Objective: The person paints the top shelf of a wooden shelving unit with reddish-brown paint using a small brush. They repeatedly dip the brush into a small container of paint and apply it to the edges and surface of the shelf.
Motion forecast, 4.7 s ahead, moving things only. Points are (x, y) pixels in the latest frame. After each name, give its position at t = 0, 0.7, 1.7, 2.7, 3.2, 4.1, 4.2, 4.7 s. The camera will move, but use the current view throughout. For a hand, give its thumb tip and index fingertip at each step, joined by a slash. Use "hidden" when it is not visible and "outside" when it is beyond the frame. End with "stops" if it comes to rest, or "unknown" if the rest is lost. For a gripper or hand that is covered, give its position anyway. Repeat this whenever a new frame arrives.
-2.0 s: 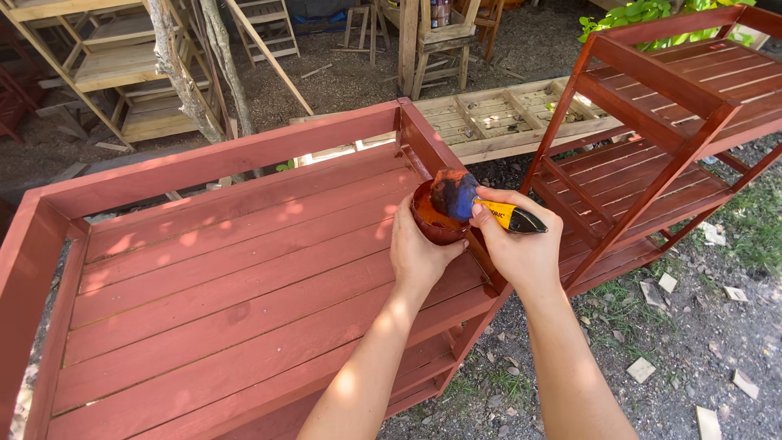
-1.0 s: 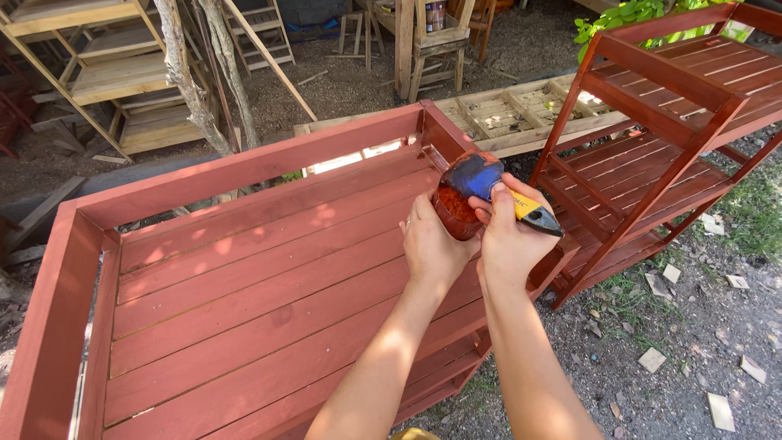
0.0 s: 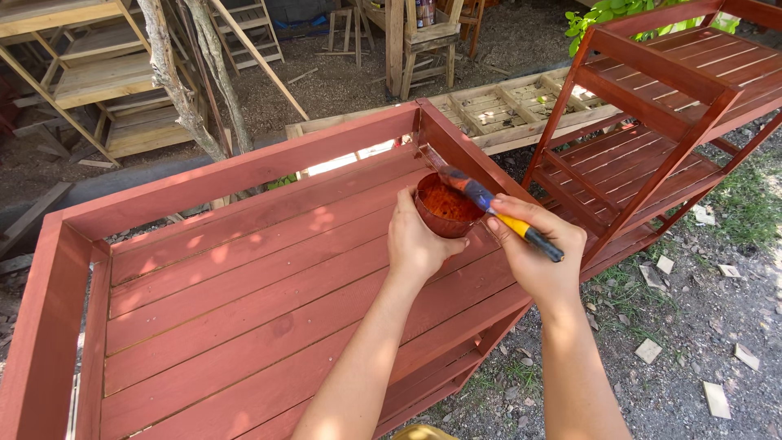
paintbrush with yellow and blue handle: (494, 205) (543, 194) (319, 204) (101, 155) (96, 160) (105, 162) (148, 151) (268, 125)
small red-stained paint container: (448, 205) (474, 204) (451, 211) stops
left hand: (465, 243)/(417, 191) (504, 240)/(443, 187) (251, 272)/(214, 237) (167, 251)/(113, 227) (154, 253)/(93, 233) (150, 252)/(89, 235) (152, 252)/(92, 233) (198, 225)/(147, 200)
right hand: (492, 220)/(497, 202) (573, 194)/(562, 189) (326, 199)/(320, 181) (85, 151)/(87, 145) (84, 157)/(84, 149) (98, 162)/(95, 151) (140, 150)/(137, 140) (263, 121)/(260, 113)

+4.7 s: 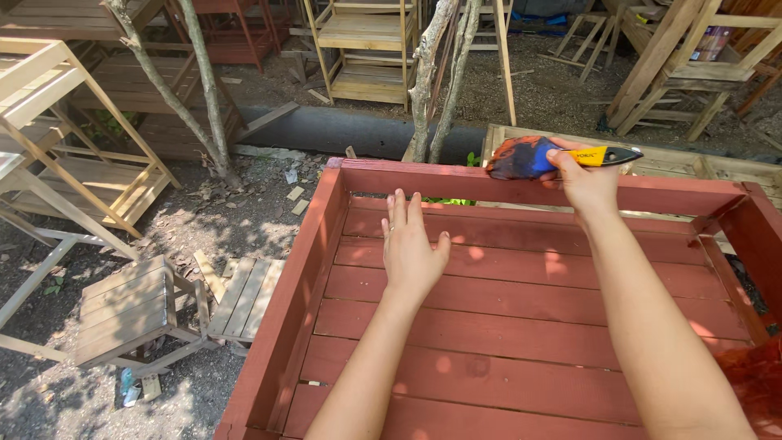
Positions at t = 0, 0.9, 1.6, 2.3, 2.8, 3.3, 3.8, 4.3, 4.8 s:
paintbrush with yellow and blue handle: (553, 158) (483, 136) (743, 181) outside outside (721, 172) (537, 149) (385, 136) (376, 128)
left hand: (443, 235)/(413, 193) (439, 241)/(410, 196) (599, 266)/(587, 211) (659, 273)/(650, 215) (662, 272)/(655, 213) (630, 268)/(616, 212) (503, 252)/(477, 203) (400, 260)/(364, 219) (394, 257)/(357, 216)
right hand: (552, 153)/(551, 141) (479, 133)/(478, 130) (740, 179)/(739, 168) outside (775, 169)/(777, 153) (712, 177)/(717, 158) (528, 149)/(530, 137) (377, 134)/(383, 120) (370, 120)/(374, 121)

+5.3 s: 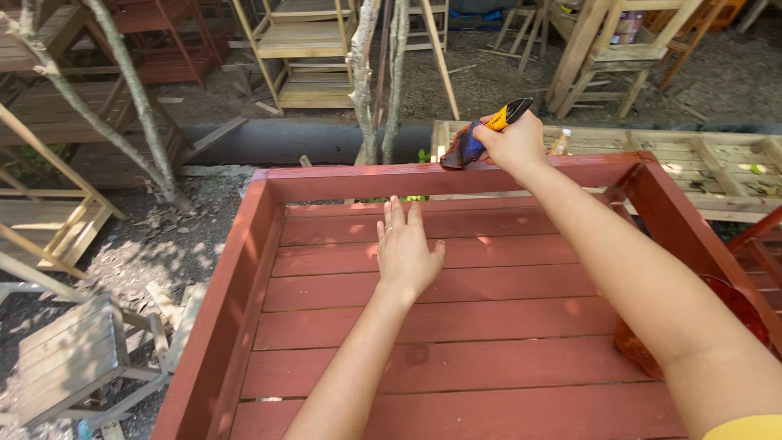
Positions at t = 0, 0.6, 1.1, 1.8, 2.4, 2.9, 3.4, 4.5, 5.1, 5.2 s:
paintbrush with yellow and blue handle: (480, 134) (650, 147) (717, 132) (603, 222) (603, 209) (616, 214) (587, 219) (613, 212) (596, 211) (553, 213)
left hand: (439, 245)/(410, 202) (541, 250)/(520, 201) (540, 256)/(520, 206) (504, 271)/(488, 222) (509, 270)/(494, 221) (503, 270)/(488, 223) (505, 272)/(489, 224) (493, 266)/(479, 220) (471, 267)/(465, 217) (474, 266)/(458, 216)
right hand: (477, 129)/(482, 126) (647, 143)/(651, 132) (708, 124)/(722, 112) (593, 213)/(616, 194) (592, 206)/(613, 190) (605, 212)/(630, 201) (583, 214)/(604, 200) (603, 205)/(625, 191) (584, 204)/(604, 188) (544, 210)/(562, 195)

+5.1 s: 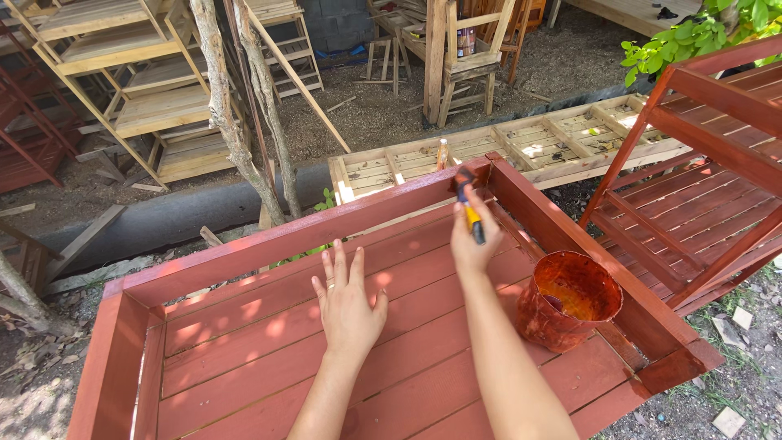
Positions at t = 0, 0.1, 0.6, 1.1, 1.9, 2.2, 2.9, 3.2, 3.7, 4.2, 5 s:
paintbrush with yellow and blue handle: (469, 207) (435, 219) (328, 261) (211, 294) (168, 289) (215, 273) (182, 283) (183, 278) (182, 292) (158, 263) (250, 264)
left hand: (378, 295)/(357, 249) (380, 294)/(349, 250) (300, 339)/(249, 301) (229, 386)/(178, 357) (218, 381)/(159, 359) (216, 379)/(156, 358) (217, 380)/(157, 360) (213, 381)/(154, 360) (211, 380)/(151, 359) (211, 385)/(152, 358) (219, 380)/(173, 357)
right hand: (458, 204)/(468, 186) (427, 219)/(437, 201) (318, 259)/(322, 235) (201, 295)/(195, 269) (165, 294)/(151, 271) (209, 282)/(202, 256) (180, 296)/(174, 270) (183, 292)/(175, 268) (178, 303)/(166, 281) (155, 272)/(144, 247) (249, 268)/(240, 244)

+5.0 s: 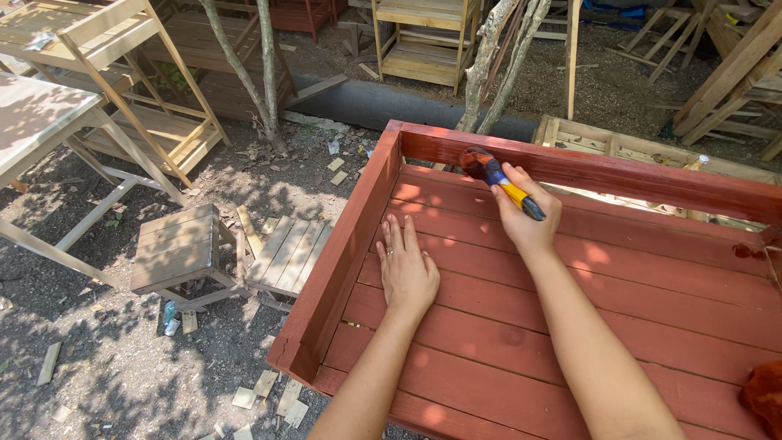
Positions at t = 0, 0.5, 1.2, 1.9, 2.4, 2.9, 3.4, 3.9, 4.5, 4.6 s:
paintbrush with yellow and blue handle: (501, 182) (480, 172) (560, 189) (527, 195) (475, 193) (462, 182) (432, 167) (597, 207) (674, 243) (622, 229)
left hand: (423, 254)/(404, 217) (427, 256)/(410, 218) (432, 239)/(416, 204) (438, 236)/(419, 205) (435, 236)/(416, 206) (435, 234)/(417, 204) (435, 236)/(417, 206) (446, 237)/(429, 206) (527, 259)/(518, 223) (522, 261)/(515, 222)
right hand: (496, 185)/(507, 161) (472, 174)/(479, 151) (550, 189)/(565, 169) (519, 197)/(526, 172) (477, 196)/(471, 177) (461, 189)/(456, 170) (428, 171)/(429, 152) (589, 210)/(603, 191) (662, 237)/(704, 230) (609, 227)/(647, 216)

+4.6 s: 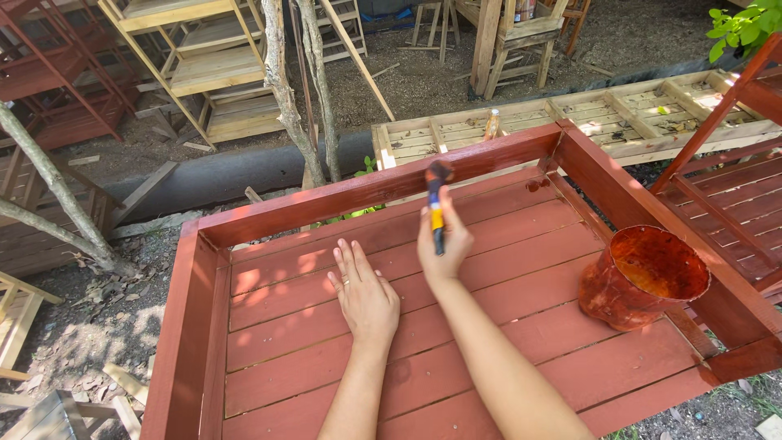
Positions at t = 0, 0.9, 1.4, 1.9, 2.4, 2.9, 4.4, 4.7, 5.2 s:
paintbrush with yellow and blue handle: (436, 205) (383, 215) (336, 228) (436, 210) (360, 223) (452, 213) (428, 218) (356, 230) (375, 217)
left hand: (377, 275)/(351, 244) (338, 279)/(301, 256) (311, 296)/(272, 273) (311, 290)/(273, 268) (302, 298)/(261, 276) (318, 298)/(281, 276) (319, 289)/(285, 266) (302, 289)/(265, 269) (311, 286)/(274, 266)
right hand: (427, 208)/(446, 186) (375, 216)/(389, 192) (331, 235)/(333, 206) (427, 209)/(445, 193) (352, 227)/(359, 208) (448, 209)/(456, 205) (427, 208)/(428, 203) (354, 223)/(357, 216) (371, 214)/(374, 204)

